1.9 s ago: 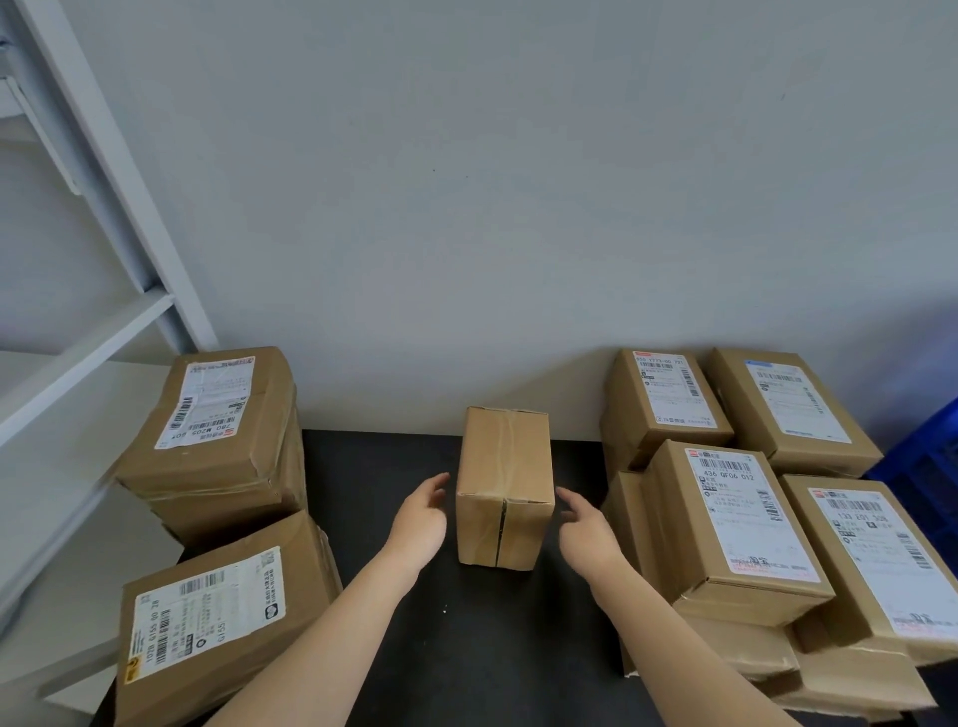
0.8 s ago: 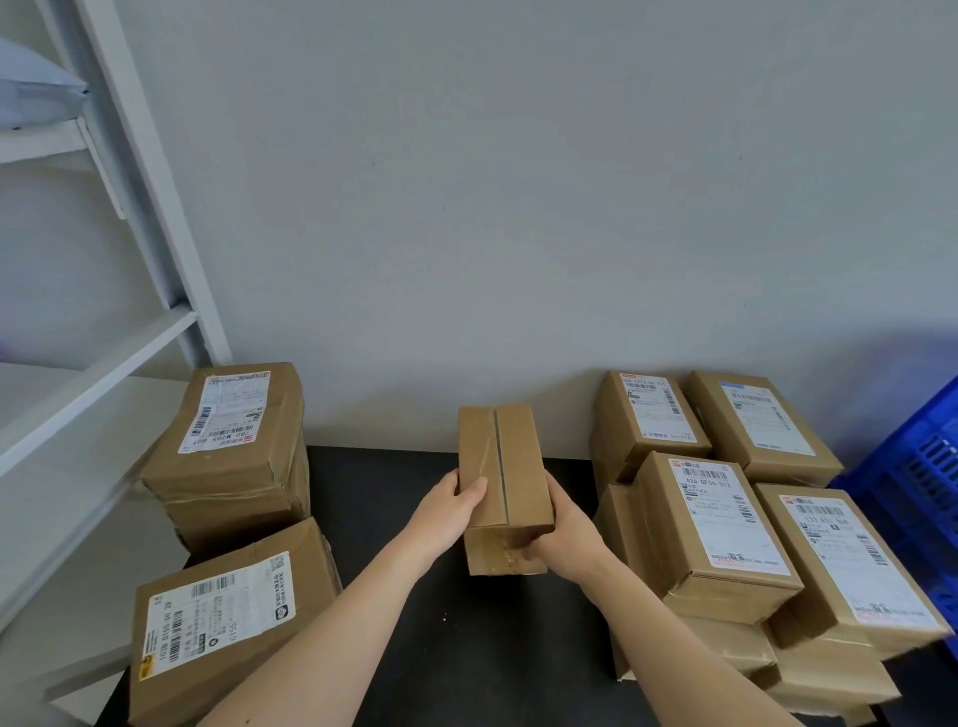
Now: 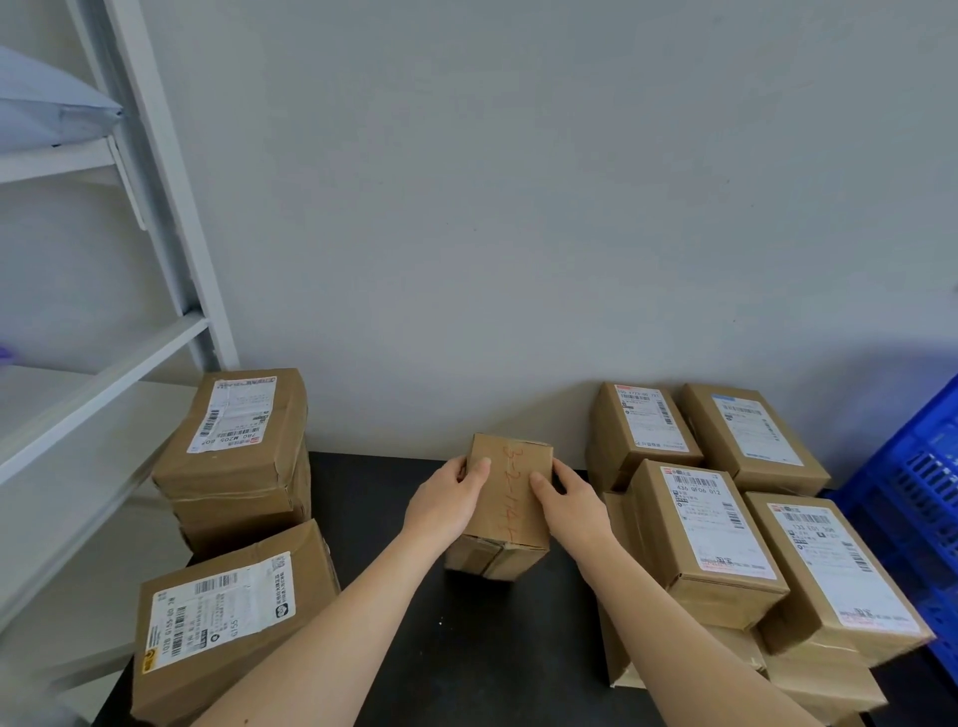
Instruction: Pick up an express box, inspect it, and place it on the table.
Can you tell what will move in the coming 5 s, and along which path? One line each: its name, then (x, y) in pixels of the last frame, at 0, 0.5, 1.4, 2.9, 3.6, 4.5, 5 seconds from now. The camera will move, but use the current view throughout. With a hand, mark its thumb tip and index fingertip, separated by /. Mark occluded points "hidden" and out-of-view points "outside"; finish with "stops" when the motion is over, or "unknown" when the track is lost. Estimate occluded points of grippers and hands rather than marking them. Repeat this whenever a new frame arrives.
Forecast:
small cardboard box with red-marked shipping label: (501, 505) (498, 515) (499, 518) (469, 523) (471, 517) (459, 515) (473, 449)
left hand: (488, 453)/(479, 453) (501, 466)/(466, 452) (504, 470)/(473, 442) (466, 466)/(431, 442) (525, 461)/(475, 410) (505, 468)/(457, 432) (456, 402)/(416, 408)
right hand: (532, 467)/(548, 449) (513, 474)/(535, 456) (513, 481)/(522, 487) (503, 506)/(527, 469) (520, 550)/(510, 523) (517, 524)/(507, 546) (510, 460)/(506, 493)

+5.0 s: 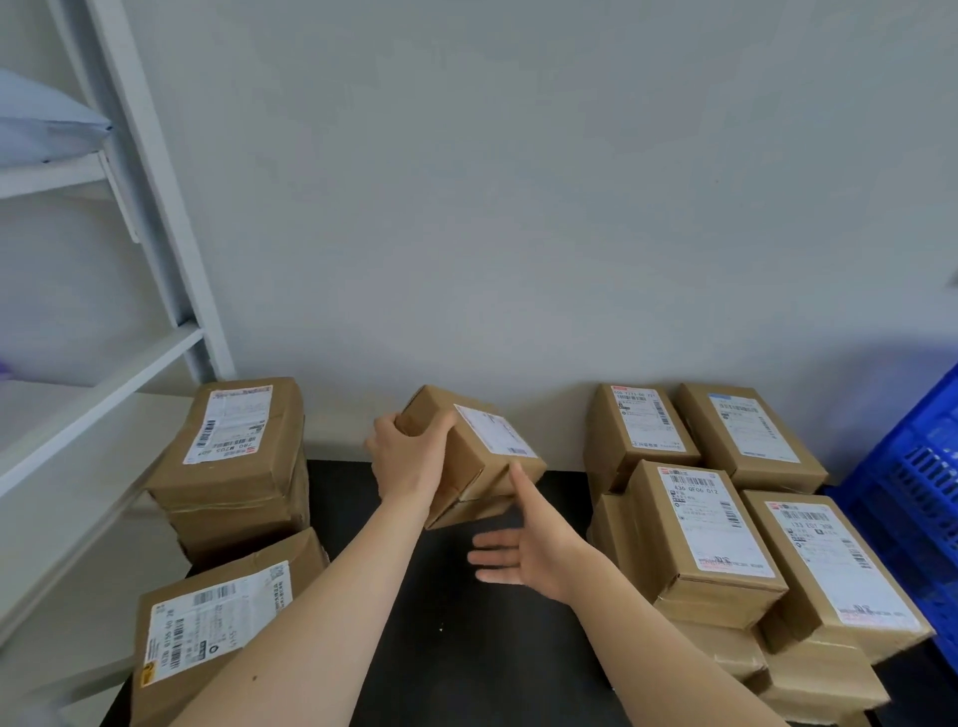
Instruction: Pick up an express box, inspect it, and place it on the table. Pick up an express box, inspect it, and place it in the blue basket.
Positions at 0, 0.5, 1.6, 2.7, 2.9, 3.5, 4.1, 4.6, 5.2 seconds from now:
small cardboard box with red-marked shipping label: (469, 454) (548, 413) (633, 366) (669, 388) (669, 390) (650, 396) stops
cardboard box with yellow-cornered shipping label: (225, 627) (225, 627) (225, 627) (225, 627) (225, 627) (225, 627) (225, 627) (276, 613) (326, 628)
left hand: (451, 407)/(411, 414) (481, 385)/(478, 405) (607, 357)/(598, 370) (656, 377)/(638, 389) (652, 374)/(626, 386) (577, 404)/(571, 389) (382, 485)/(381, 459) (265, 596)/(215, 546) (303, 632)/(259, 556)
right hand: (505, 464)/(503, 498) (571, 410)/(576, 422) (676, 361)/(670, 369) (718, 387)/(716, 383) (729, 386)/(728, 376) (657, 380)/(644, 357) (431, 475)/(412, 454) (333, 568)/(328, 524) (325, 578)/(327, 518)

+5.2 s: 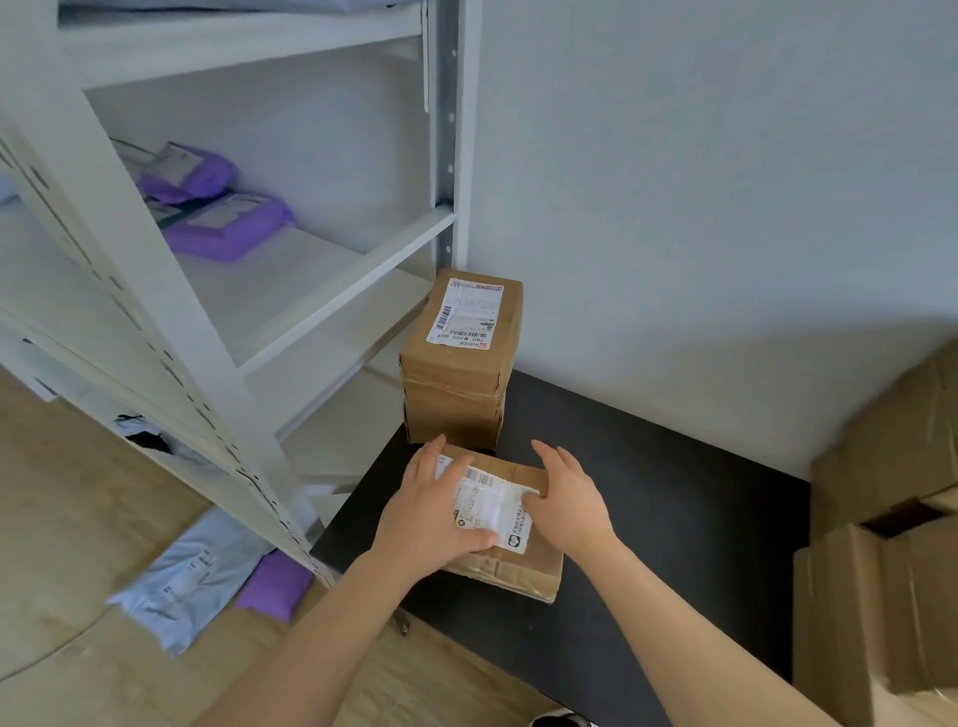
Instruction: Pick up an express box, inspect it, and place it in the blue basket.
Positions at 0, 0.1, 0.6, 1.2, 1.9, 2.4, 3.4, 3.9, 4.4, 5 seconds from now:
cardboard box with yellow-cornered shipping label: (486, 517) (495, 520) (554, 522) (609, 530) (615, 542) (616, 545) (616, 544) (612, 519) (602, 500) (614, 516)
left hand: (498, 526)/(471, 444) (506, 530)/(482, 446) (548, 507)/(495, 435) (648, 515)/(599, 474) (665, 533)/(623, 481) (662, 532)/(631, 488) (667, 530)/(627, 486) (657, 496)/(605, 462) (673, 484)/(598, 436) (666, 494)/(623, 456)
right hand: (521, 487)/(531, 431) (528, 489)/(539, 445) (626, 506)/(645, 497) (681, 531)/(702, 537) (684, 531)/(714, 530) (680, 534)/(702, 532) (683, 532)/(697, 532) (699, 528)/(718, 509) (693, 515)/(689, 496) (666, 510)/(681, 502)

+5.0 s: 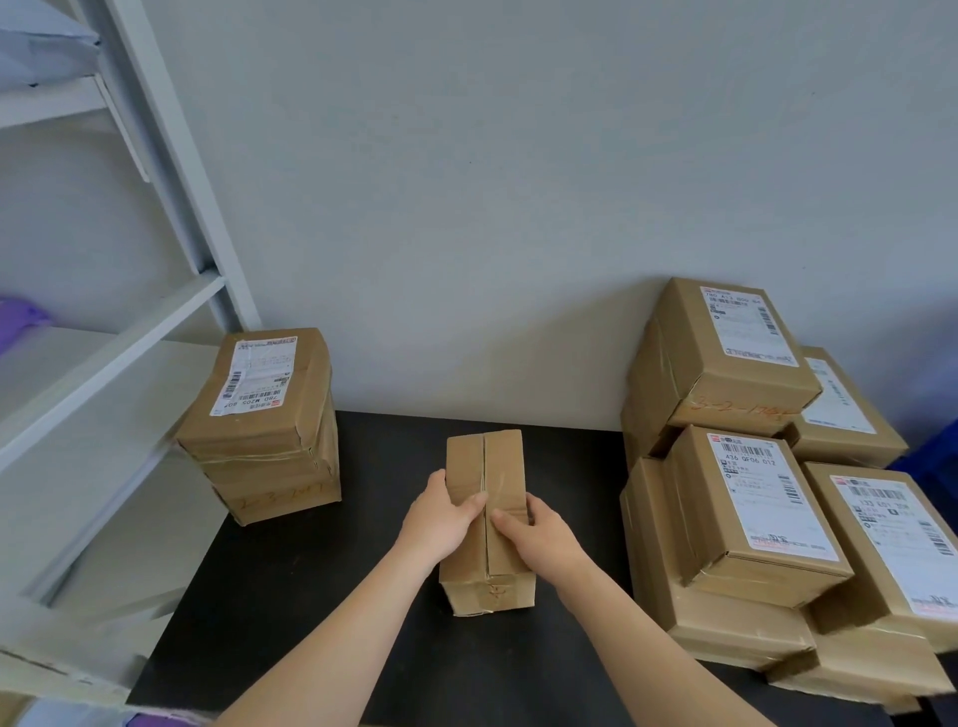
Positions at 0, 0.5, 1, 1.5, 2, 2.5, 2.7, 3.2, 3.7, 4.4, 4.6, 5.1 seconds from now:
cardboard box with yellow-cornered shipping label: (488, 519) (496, 519) (492, 519) (496, 519) (491, 520) (480, 522) (477, 525) (498, 522) (506, 510) (511, 511) stops
left hand: (487, 487)/(451, 465) (495, 490)/(470, 477) (490, 490)/(465, 477) (491, 490)/(471, 476) (444, 493)/(448, 480) (408, 522)/(418, 491) (405, 517)/(415, 487) (428, 504)/(443, 480) (459, 489)/(439, 465) (506, 491)/(460, 479) (513, 498)/(459, 491) (511, 503)/(463, 491)
right hand: (487, 503)/(508, 489) (499, 507)/(514, 497) (494, 507)/(510, 498) (499, 507)/(513, 497) (496, 506)/(528, 478) (455, 509)/(497, 449) (428, 531)/(489, 448) (469, 527)/(529, 455) (506, 491)/(556, 455) (531, 500)/(553, 485) (527, 503)/(552, 487) (526, 508)/(550, 487)

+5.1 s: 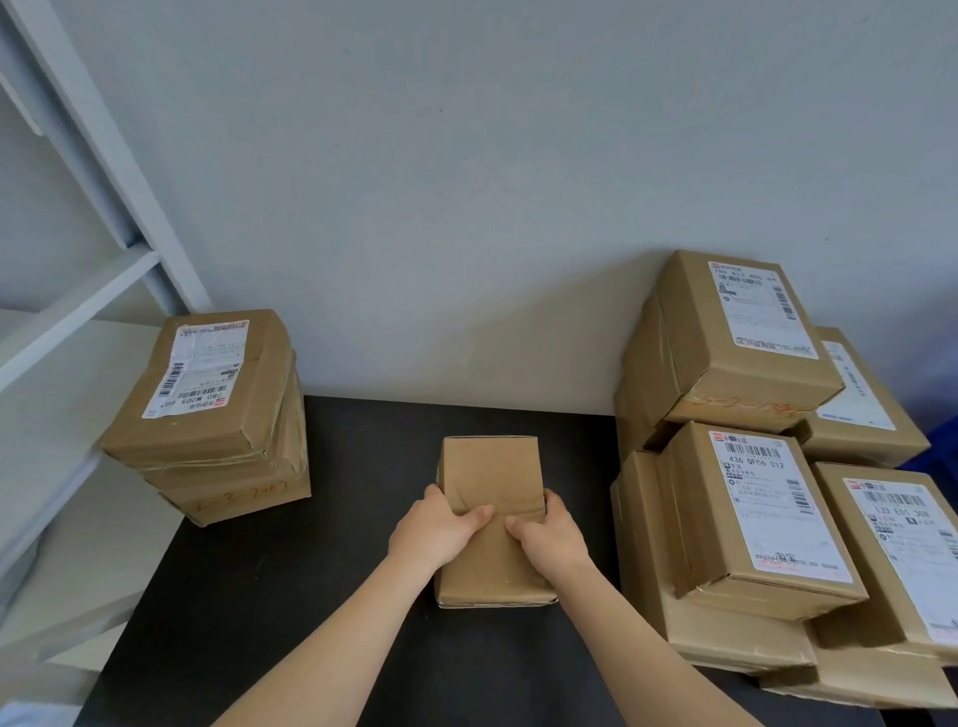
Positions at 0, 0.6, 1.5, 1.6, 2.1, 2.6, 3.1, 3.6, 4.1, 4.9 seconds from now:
cardboard box with yellow-cornered shipping label: (494, 519) (495, 520) (494, 521) (495, 521) (498, 511) (481, 492) (479, 505) (487, 506) stops
left hand: (492, 502)/(442, 487) (492, 502)/(446, 490) (431, 482)/(438, 503) (435, 489)/(440, 509) (454, 467)/(445, 486) (458, 446)/(432, 445) (472, 485)/(442, 455) (482, 489)/(457, 458) (480, 493)/(457, 469) (485, 496)/(463, 469)
right hand: (507, 510)/(535, 484) (506, 511)/(535, 486) (535, 492)/(556, 461) (531, 498)/(546, 457) (521, 510)/(548, 458) (496, 478)/(523, 452) (480, 493)/(502, 472) (485, 504)/(506, 491) (488, 508)/(501, 497) (495, 508)/(505, 488)

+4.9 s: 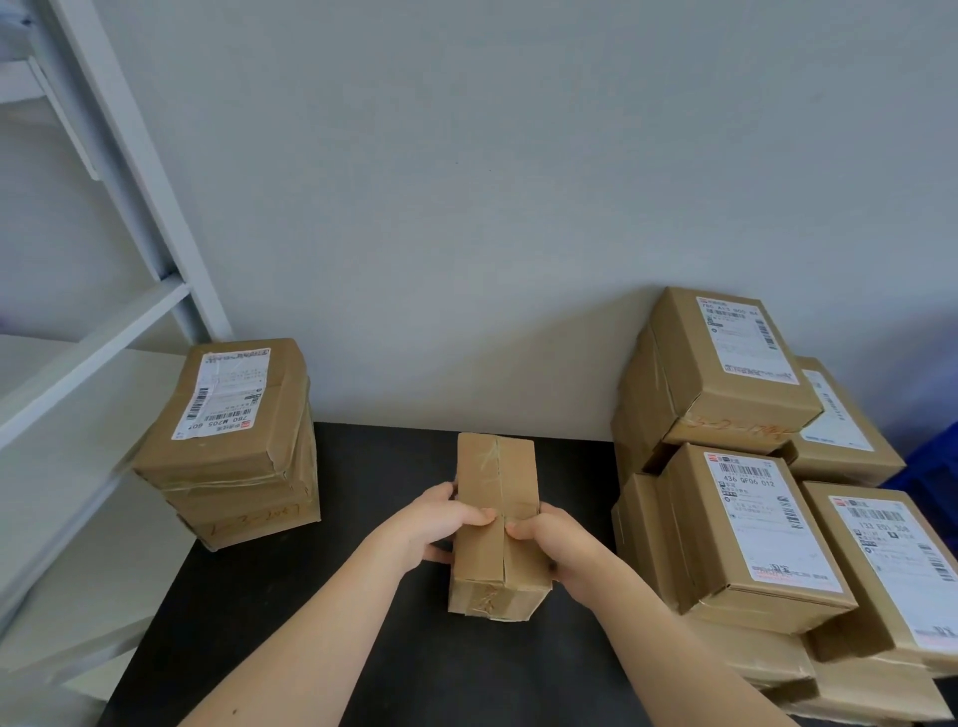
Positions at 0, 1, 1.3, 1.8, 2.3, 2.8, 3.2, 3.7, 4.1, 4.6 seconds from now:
cardboard box with yellow-cornered shipping label: (498, 525) (503, 495) (497, 509) (493, 517) (492, 517) (492, 517) (492, 519) (491, 515) (487, 509) (492, 483)
left hand: (495, 515)/(472, 491) (464, 429)/(475, 452) (482, 464)/(463, 475) (490, 472)/(456, 453) (491, 474)/(455, 455) (488, 475)/(453, 453) (464, 461)/(435, 451) (443, 590)/(446, 530) (476, 578)/(469, 548) (482, 514)/(473, 497)
right hand: (504, 527)/(512, 509) (514, 481)/(533, 460) (530, 472)/(539, 470) (504, 486)/(531, 470) (503, 486)/(528, 471) (504, 484)/(532, 459) (513, 476)/(535, 463) (543, 582)/(548, 527) (513, 572)/(524, 539) (508, 590)/(528, 490)

